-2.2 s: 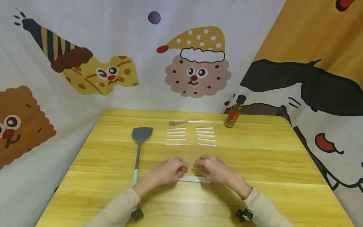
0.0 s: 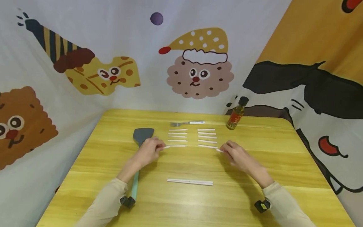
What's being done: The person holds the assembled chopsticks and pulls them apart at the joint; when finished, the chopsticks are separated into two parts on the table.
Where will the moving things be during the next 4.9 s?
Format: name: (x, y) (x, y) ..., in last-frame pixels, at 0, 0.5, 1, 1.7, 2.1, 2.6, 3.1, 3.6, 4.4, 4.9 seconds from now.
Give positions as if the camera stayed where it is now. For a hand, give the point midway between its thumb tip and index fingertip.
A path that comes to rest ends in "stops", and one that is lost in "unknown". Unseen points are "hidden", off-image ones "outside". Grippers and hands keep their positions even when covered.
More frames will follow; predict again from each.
white chopstick tip half: (162, 148) (173, 151) (176, 151) stops
white chopstick handle half: (224, 151) (211, 151) (207, 151) stops
white chopstick tip half: (179, 180) (179, 180) (179, 180) (179, 180) (179, 180) (179, 180) (179, 180) (179, 180) (180, 175) (179, 167)
white chopstick handle half: (201, 182) (201, 182) (201, 182) (201, 182) (201, 182) (201, 182) (201, 182) (201, 182) (200, 175) (201, 168)
left hand: (164, 149) (176, 152) (179, 152) (180, 152) (180, 152) (182, 156) (187, 175) (184, 180) (186, 176) (183, 169)
right hand: (224, 151) (209, 151) (206, 150) (205, 151) (205, 151) (205, 154) (200, 175) (197, 183) (197, 175) (197, 170)

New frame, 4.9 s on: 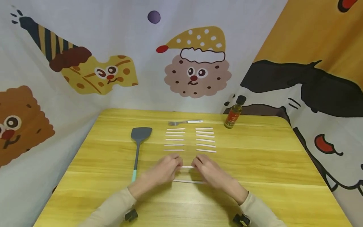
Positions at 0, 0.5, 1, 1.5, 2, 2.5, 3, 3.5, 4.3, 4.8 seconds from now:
white chopstick tip half: (177, 166) (143, 149) (170, 154) (175, 156) stops
white chopstick handle half: (199, 167) (226, 156) (208, 155) stops
white chopstick tip half: (178, 181) (178, 181) (178, 181) (178, 181) (178, 181) (178, 181) (178, 181) (178, 181) (177, 177) (176, 172)
white chopstick handle half: (199, 182) (199, 182) (199, 182) (199, 182) (199, 182) (199, 182) (199, 182) (199, 182) (199, 175) (198, 172)
left hand: (181, 168) (145, 151) (172, 154) (178, 158) (179, 158) (178, 156) (182, 168) (183, 179) (183, 178) (180, 173)
right hand: (195, 169) (224, 156) (205, 154) (202, 156) (201, 157) (203, 156) (198, 166) (194, 183) (195, 176) (193, 173)

